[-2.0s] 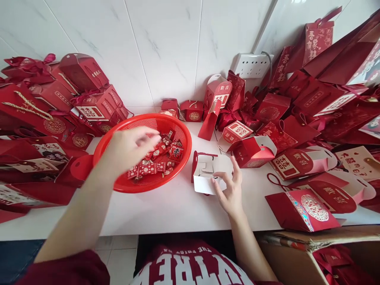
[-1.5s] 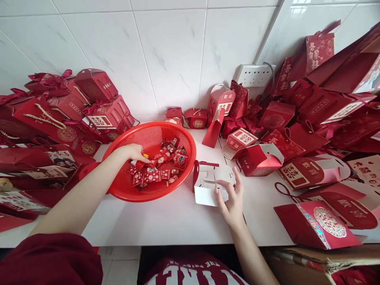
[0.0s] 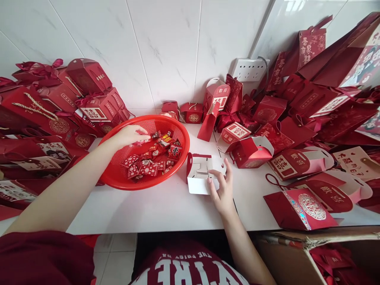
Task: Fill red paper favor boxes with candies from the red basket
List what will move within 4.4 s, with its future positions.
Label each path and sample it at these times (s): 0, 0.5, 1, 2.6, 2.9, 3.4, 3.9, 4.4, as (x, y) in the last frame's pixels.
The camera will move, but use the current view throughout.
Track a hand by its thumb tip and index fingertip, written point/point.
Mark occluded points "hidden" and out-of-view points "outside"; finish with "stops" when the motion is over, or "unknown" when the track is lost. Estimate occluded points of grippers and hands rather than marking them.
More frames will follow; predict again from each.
small dark red wrapped candy: hidden (205, 166) hidden (198, 170) stops
orange-red wrapped candy: hidden hidden hidden hidden (159, 137) (146, 144) hidden hidden
left hand: (152, 139)/(148, 135) (198, 165)/(210, 159) (200, 190)/(204, 179) (153, 146)/(151, 144) (158, 142)/(158, 144) (147, 147)/(149, 147) (163, 158)/(172, 155) (167, 160)/(170, 156)
right hand: (210, 180)/(209, 173) (212, 179)/(210, 172) (217, 174)/(218, 164) (219, 177)/(216, 177) stops

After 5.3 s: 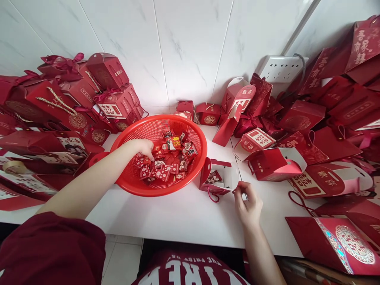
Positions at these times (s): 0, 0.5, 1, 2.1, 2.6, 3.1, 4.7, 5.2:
left hand: (154, 164)/(150, 157) (151, 163)/(154, 154) (150, 168)/(149, 161) (178, 148)/(179, 148) (172, 159)/(172, 158) (179, 138)/(173, 139) unknown

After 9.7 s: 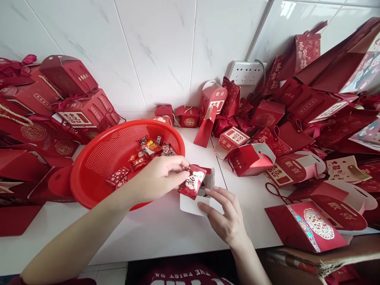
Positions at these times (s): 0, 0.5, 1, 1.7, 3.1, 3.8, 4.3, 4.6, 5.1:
small red paper favor box: (198, 189) (198, 184) (198, 191) (199, 185) (194, 188) (195, 177) (202, 180) (202, 178) (202, 177)
red dotted candy packet: hidden hidden (156, 173) (156, 173) hidden (197, 160) (204, 173) (203, 181) (203, 181)
left hand: (190, 173)/(192, 178) (193, 208)/(199, 186) (187, 213)/(197, 211) (193, 214)/(202, 209) (193, 198)/(203, 189) (193, 196)/(192, 174) (194, 198)/(186, 175) (193, 197)/(190, 175) (195, 188)/(199, 172)
right hand: (208, 204)/(200, 204) (213, 200)/(211, 196) (220, 183)/(216, 181) (194, 185)/(195, 193) (157, 176)/(152, 168) (198, 172)/(195, 179) (216, 179)/(213, 180) (219, 177)/(217, 165) (204, 191)/(205, 177)

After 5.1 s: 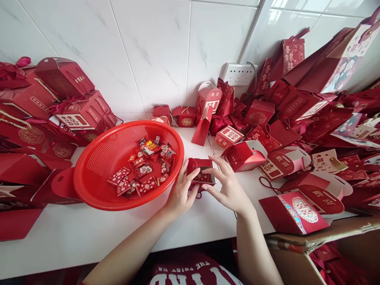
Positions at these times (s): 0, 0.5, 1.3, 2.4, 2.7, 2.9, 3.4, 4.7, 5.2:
small red paper favor box: (201, 173) (201, 174) (199, 175) outside (30, 182) (37, 182) (49, 160) (69, 136) (82, 135)
left hand: (194, 184)/(198, 169) (195, 186)/(189, 169) (197, 190)/(197, 173) (40, 186)/outside unknown
right hand: (203, 186)/(203, 173) (212, 172)/(212, 164) (204, 183)/(201, 170) (220, 183)/(215, 185) (216, 183)/(212, 186) (215, 183)/(211, 187) (212, 184)/(210, 188) (208, 182)/(206, 189) (173, 193)/(168, 178)

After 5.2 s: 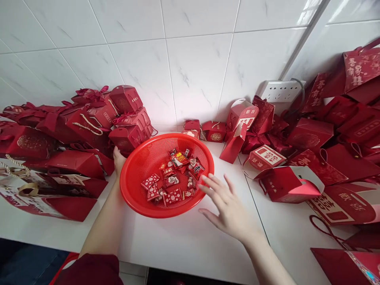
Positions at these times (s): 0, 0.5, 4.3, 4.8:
small red paper favor box: (131, 140) (140, 139) (157, 121) (157, 121)
red plastic candy basket: (167, 175) (186, 181) (168, 170) (162, 180)
right hand: (204, 208)/(201, 191) (217, 205)/(220, 202) (332, 203)/(298, 171) (193, 138)/(193, 132)

